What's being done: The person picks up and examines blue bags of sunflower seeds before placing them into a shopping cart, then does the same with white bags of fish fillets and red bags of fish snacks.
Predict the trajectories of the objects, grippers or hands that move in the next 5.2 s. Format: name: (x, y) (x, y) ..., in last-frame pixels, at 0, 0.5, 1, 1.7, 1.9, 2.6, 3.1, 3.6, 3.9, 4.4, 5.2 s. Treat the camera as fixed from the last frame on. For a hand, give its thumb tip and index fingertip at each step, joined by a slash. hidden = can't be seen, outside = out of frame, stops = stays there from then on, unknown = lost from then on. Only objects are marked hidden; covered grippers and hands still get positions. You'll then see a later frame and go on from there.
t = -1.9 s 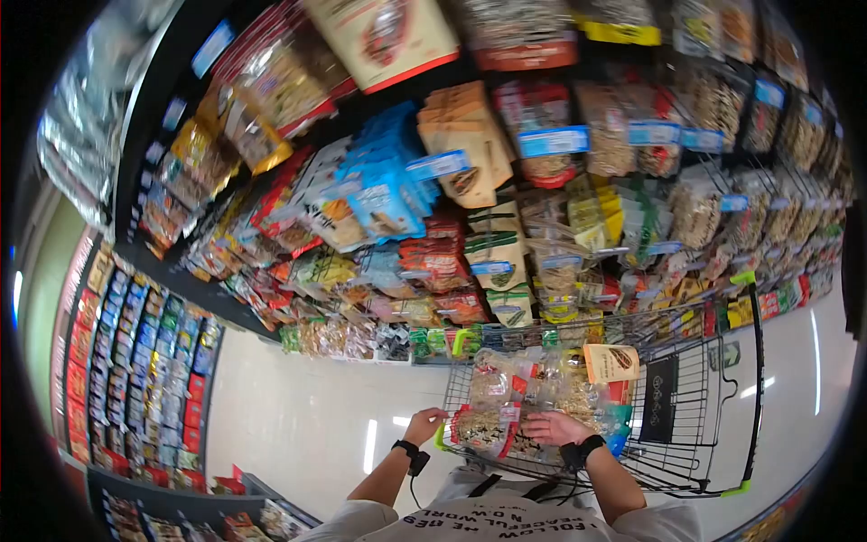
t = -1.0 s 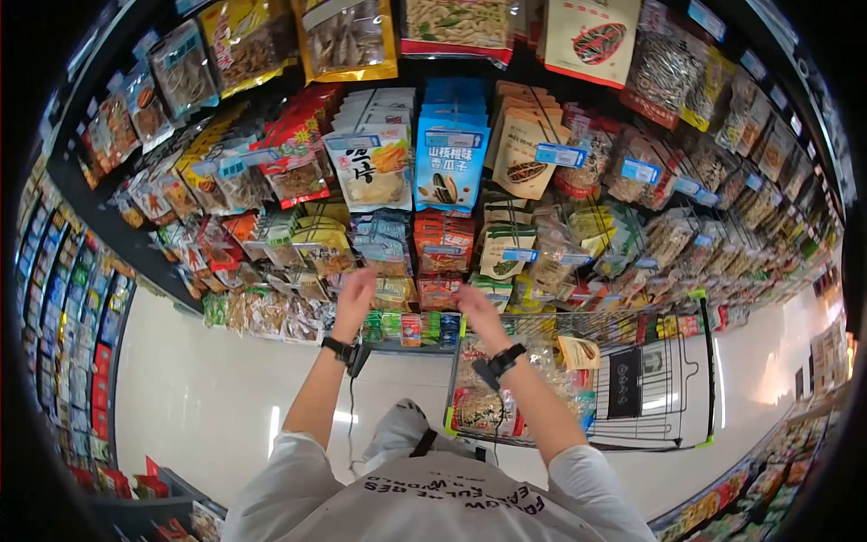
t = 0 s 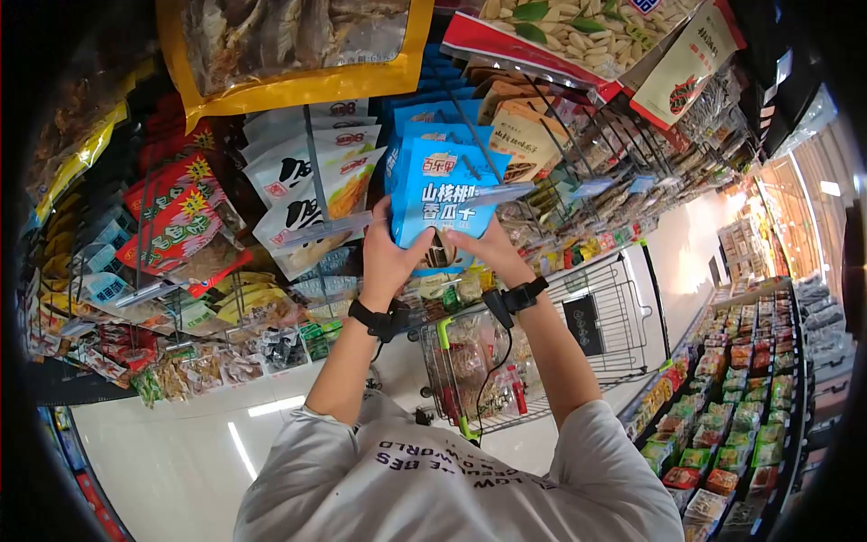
blue sunflower seed bag: (443, 205) (468, 249) (475, 276) (598, 432) (616, 455) (627, 406) (652, 372) (677, 383) (673, 391) (666, 366) (662, 346)
blue sunflower seed bag: (438, 187) (464, 234) (484, 278) hidden hidden (646, 401) (672, 392) (694, 382) (683, 390) (680, 396) (656, 383)
left hand: (429, 231)/(395, 195) (456, 262)/(435, 229) (466, 298)/(442, 266) (594, 453)/(594, 428) (613, 471)/(611, 454) (627, 414)/(622, 402) (656, 381)/(643, 372) (686, 390)/(679, 378) (678, 401)/(667, 388) (672, 410)/(663, 400) (645, 398)/(634, 384)
right hand: (452, 234)/(462, 195) (483, 269)/(497, 226) (512, 303)/(507, 255) (627, 451)/(623, 434) (641, 465)/(635, 456) (655, 401)/(647, 393) (672, 390)/(665, 374) (693, 392)/(687, 374) (691, 390)/(681, 385) (682, 374)/(674, 367) (686, 355)/(676, 346)

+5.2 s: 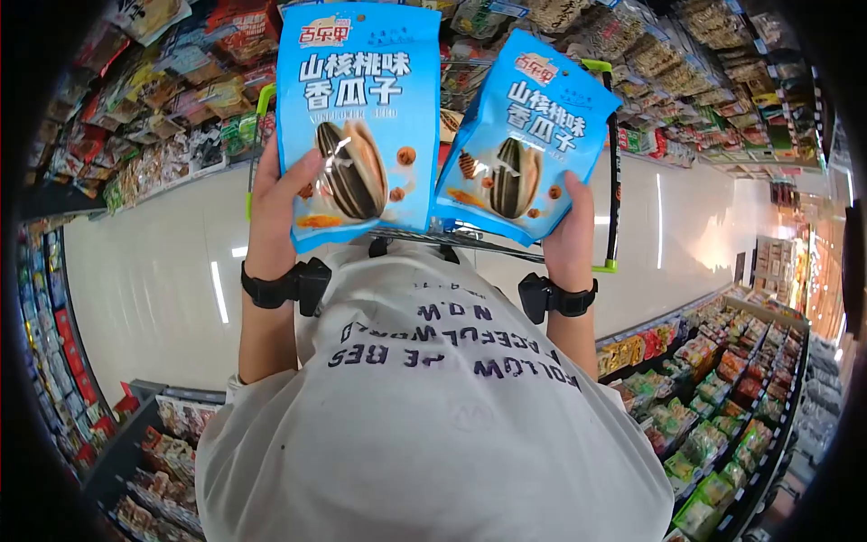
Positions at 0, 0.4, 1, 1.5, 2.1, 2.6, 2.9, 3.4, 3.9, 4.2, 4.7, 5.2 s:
blue sunflower seed bag: (527, 142) (484, 136) (444, 168) (478, 165) (496, 175) (519, 151) (534, 171) (492, 147) (443, 122) (407, 107) (387, 127) (320, 80)
blue sunflower seed bag: (358, 126) (364, 126) (339, 155) (350, 155) (370, 159) (347, 139) (334, 135) (259, 156) (315, 139) (327, 122) (288, 157) (295, 149)
left hand: (315, 151)/(312, 119) (319, 153)/(318, 119) (305, 159)/(325, 143) (308, 160)/(328, 151) (353, 193)/(345, 155) (303, 165)/(317, 130) (294, 162)/(323, 141) (267, 158)/(320, 141) (280, 152)/(322, 146) (285, 150)/(334, 117) (253, 145)/(313, 117) (260, 139)/(304, 104)
right hand: (575, 171)/(560, 149) (511, 155)/(510, 138) (486, 157)/(472, 157) (525, 167)/(508, 164) (533, 179)/(515, 170) (536, 177)/(517, 155) (547, 161)/(505, 152) (517, 127)/(463, 128) (486, 127)/(458, 112) (454, 111)/(425, 99) (439, 114)/(431, 103) (329, 158)/(304, 115)

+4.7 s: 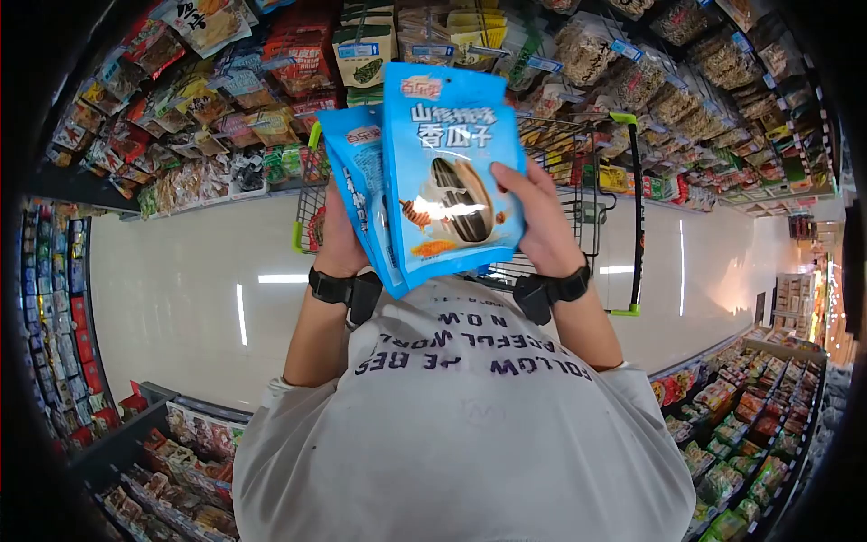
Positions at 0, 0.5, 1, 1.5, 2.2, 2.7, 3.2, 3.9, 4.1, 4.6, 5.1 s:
blue sunflower seed bag: (454, 176) (409, 130) (444, 207) (480, 213) (519, 238) (570, 237) (595, 240) (633, 245) (635, 246) (605, 224) (577, 228)
blue sunflower seed bag: (362, 192) (368, 186) (375, 194) (406, 198) (452, 209) (478, 199) (510, 229) (537, 233) (519, 233) (534, 217) (537, 206)
left hand: (332, 177)/(384, 159) (339, 172)/(377, 146) (371, 205)/(382, 175) (403, 202)/(406, 182) (447, 199)/(463, 200) (469, 207)/(464, 181) (503, 240)/(494, 215) (532, 228)/(520, 208) (509, 224)/(500, 209) (536, 224)/(523, 203) (552, 224)/(545, 202)
right hand: (499, 169)/(491, 158) (411, 199)/(395, 159) (464, 193)/(451, 169) (522, 196)/(498, 193) (552, 251)/(547, 231) (603, 247)/(594, 230) (612, 267)/(604, 240) (645, 255)/(637, 243) (649, 254)/(642, 241) (626, 243)/(613, 222) (601, 244)/(585, 216)

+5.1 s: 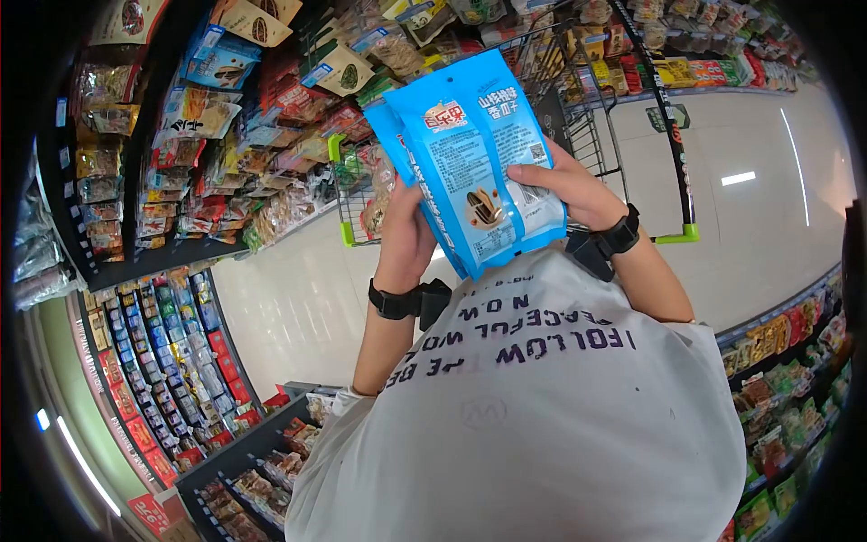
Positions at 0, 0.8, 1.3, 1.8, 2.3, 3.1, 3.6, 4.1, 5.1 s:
blue sunflower seed bag: (477, 163) (410, 266) (440, 251) (456, 207) (477, 169) hidden hidden hidden hidden
blue sunflower seed bag: (402, 165) (418, 209) (418, 162) (459, 202) (480, 174) (504, 144) (502, 150) stops
wire shopping cart with green corners: (512, 142) (512, 142) (512, 142) (512, 142) (512, 142) (512, 142) (512, 142) (498, 153) (468, 173)
left hand: (421, 177)/(429, 151) (381, 214)/(388, 187) (313, 225)/(359, 190) (394, 214)/(404, 202) (449, 172)/(451, 167) (489, 146)/(490, 141) (481, 156)/(483, 153) (437, 207)/(436, 208) (401, 264)/(396, 250)
right hand: (514, 170)/(500, 140) (462, 174)/(436, 191) (491, 137)/(484, 99) (500, 157)/(497, 145) (515, 155)/(513, 145) (512, 143)/(524, 122) (503, 154)/(518, 133) (508, 207)/(500, 207) (540, 251)/(553, 244)

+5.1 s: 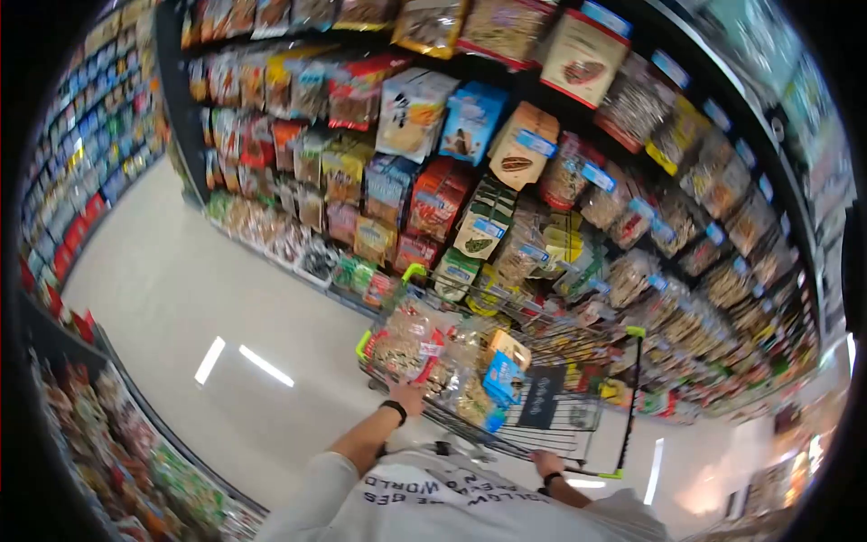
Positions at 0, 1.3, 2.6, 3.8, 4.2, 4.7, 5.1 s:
wire shopping cart with green corners: (501, 379) (436, 349) stops
white fish fillet bag: (410, 122) (410, 122) (385, 140) (488, 335) (480, 368) (458, 315) (452, 324)
white fish fillet bag: hidden hidden hidden (417, 247) (404, 275) (399, 248) (390, 261)
left hand: (423, 404)/(421, 390) (328, 180)/(333, 178) (360, 119)/(366, 124) (380, 263)/(388, 250) (368, 275)/(377, 266) (381, 254)/(392, 253) (382, 249)/(394, 261)
right hand: (528, 455)/(534, 454) (432, 287)/(434, 284) (374, 138)/(384, 140) (461, 349)/(468, 342) (468, 365)/(482, 354) (471, 338)/(476, 326) (477, 337)/(481, 332)

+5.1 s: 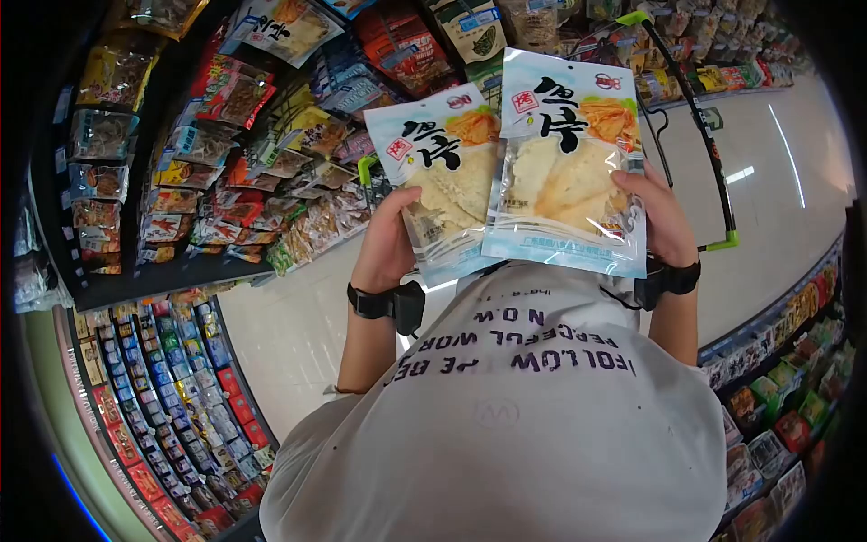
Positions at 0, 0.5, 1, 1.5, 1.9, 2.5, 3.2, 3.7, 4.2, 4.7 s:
white fish fillet bag: (566, 165) (518, 175) (500, 169) (506, 177) (503, 168) (610, 111) (555, 169) (561, 172) (553, 144) (443, 151)
white fish fillet bag: (440, 183) (495, 203) (484, 203) (500, 209) (486, 206) (390, 161) (461, 181) (473, 182) (483, 171) (416, 190)
left hand: (417, 187)/(443, 174) (448, 180)/(479, 182) (430, 169)/(459, 168) (449, 183)/(477, 181) (441, 186)/(468, 185) (365, 215)/(366, 194) (419, 198)/(440, 192) (427, 199)/(451, 192) (454, 203)/(462, 185) (454, 188)/(480, 179)
right hand: (619, 175)/(610, 155) (564, 173)/(553, 159) (534, 155)/(528, 149) (539, 165)/(528, 169) (546, 181)/(531, 158) (631, 163)/(629, 135) (589, 182)/(570, 159) (594, 162)/(566, 156) (588, 185)/(566, 163) (496, 269)/(487, 175)

